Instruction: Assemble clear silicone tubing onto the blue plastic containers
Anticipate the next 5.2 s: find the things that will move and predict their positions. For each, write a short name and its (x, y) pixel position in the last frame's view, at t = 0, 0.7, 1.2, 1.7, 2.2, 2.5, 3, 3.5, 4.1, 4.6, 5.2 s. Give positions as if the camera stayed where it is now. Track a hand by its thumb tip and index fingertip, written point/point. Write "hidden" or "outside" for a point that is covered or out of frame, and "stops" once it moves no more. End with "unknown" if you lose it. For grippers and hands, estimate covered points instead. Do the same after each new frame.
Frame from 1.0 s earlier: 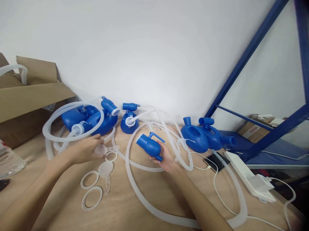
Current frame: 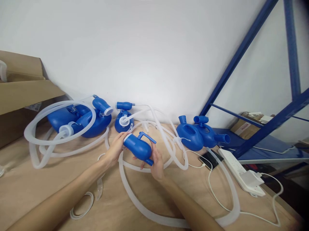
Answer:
small blue funnel cup with handle: (139, 148) (142, 155) (137, 152) (138, 160) (141, 162) (142, 163) (138, 162) (106, 139) (114, 140) (120, 138) (124, 144)
clear lid with strap: (127, 137) (130, 146) (127, 148) hidden hidden hidden hidden hidden hidden hidden hidden
clear silicone tube with cap: (138, 204) (138, 204) (138, 204) (138, 204) (138, 204) (138, 204) (138, 204) (138, 204) (128, 200) (134, 199) (132, 200)
clear silicone tube joined to a jug: (164, 137) (164, 137) (164, 137) (164, 137) (164, 137) (164, 137) (164, 137) (164, 137) (175, 138) (183, 141) (183, 143)
left hand: (131, 131)/(132, 133) (131, 143)/(142, 133) (137, 147)/(142, 139) (140, 159)/(141, 156) (141, 160)/(139, 160) (141, 159)/(141, 158) (139, 157)/(145, 149) (110, 129)/(103, 129) (115, 144)/(111, 131) (120, 146)/(119, 132) (122, 156)/(127, 129)
right hand: (151, 145)/(145, 136) (145, 157)/(144, 144) (148, 148)/(147, 135) (144, 149)/(143, 150) (146, 152)/(149, 155) (147, 151)/(150, 156) (146, 149)/(146, 150) (146, 134)/(146, 127) (156, 129)/(154, 127) (157, 145)/(154, 139) (157, 146)/(153, 141)

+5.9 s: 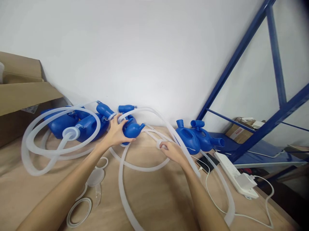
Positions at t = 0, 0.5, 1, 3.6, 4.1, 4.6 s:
small blue funnel cup with handle: (132, 130) (122, 125) (120, 134) (101, 151) stops
clear silicone tube with cap: (127, 205) (119, 203) (123, 203) (121, 206) (121, 206) hidden
clear silicone tube joined to a jug: (182, 145) (209, 117) (192, 123) (181, 137) (189, 146) hidden
left hand: (135, 140)/(129, 122) (126, 136)/(120, 117) (121, 145)/(119, 125) (101, 156)/(106, 140) (137, 148)/(144, 136) unknown
right hand: (163, 149)/(160, 149) (220, 128)/(218, 129) (184, 141)/(181, 137) (181, 140)/(188, 130) (189, 145)/(191, 129) unknown

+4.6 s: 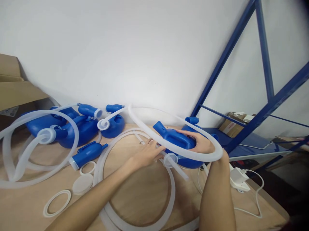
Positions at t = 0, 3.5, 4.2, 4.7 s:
large blue plastic jug: hidden (135, 154) (129, 162) (134, 155)
small white ring: (88, 169) hidden (94, 166) (111, 140)
clear silicone tube joined to a jug: hidden (160, 180) (158, 179) (159, 173)

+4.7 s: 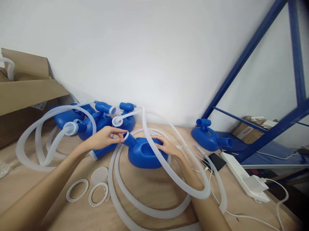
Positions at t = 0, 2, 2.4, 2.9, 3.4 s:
large blue plastic jug: (146, 153) (150, 159) (152, 158) (155, 157) (155, 155)
small white ring: (125, 136) hidden hidden hidden (134, 139)
clear silicone tube with cap: (116, 205) (116, 205) (118, 197) (121, 194) (115, 185)
clear silicone tube joined to a jug: (171, 172) (171, 171) (180, 174) (182, 170) (183, 163)
left hand: (125, 138)/(128, 133) (146, 149)/(151, 145) (140, 153)/(147, 150) (143, 151)/(151, 143) (146, 129)/(146, 122)
right hand: (151, 143)/(146, 137) (150, 143)/(147, 139) (172, 146)/(175, 137) (185, 125)/(190, 122) (183, 126)/(187, 117)

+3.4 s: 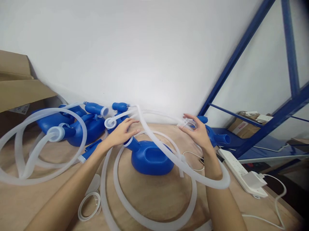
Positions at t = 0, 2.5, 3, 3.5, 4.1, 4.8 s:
large blue plastic jug: (152, 158) (158, 156) (160, 156) (160, 160) (159, 164) (158, 165)
clear silicone tube with cap: (104, 199) (105, 194) (108, 192) stops
clear silicone tube joined to a jug: (181, 165) hidden hidden (175, 171) (172, 173) (173, 173)
left hand: (140, 130)/(141, 123) (138, 135)/(145, 135) (143, 133)/(146, 136) (145, 130)/(147, 134) (150, 133)/(147, 137) (151, 138)/(148, 135)

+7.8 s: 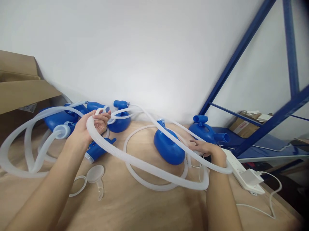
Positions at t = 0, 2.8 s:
large white ring: (100, 116) (107, 141)
clear silicone tube with cap: (145, 167) (146, 210)
clear silicone tube joined to a jug: (183, 148) (154, 169)
left hand: (103, 114)/(108, 110) (116, 136)/(120, 127)
right hand: (186, 146)/(188, 140) (204, 151)/(192, 139)

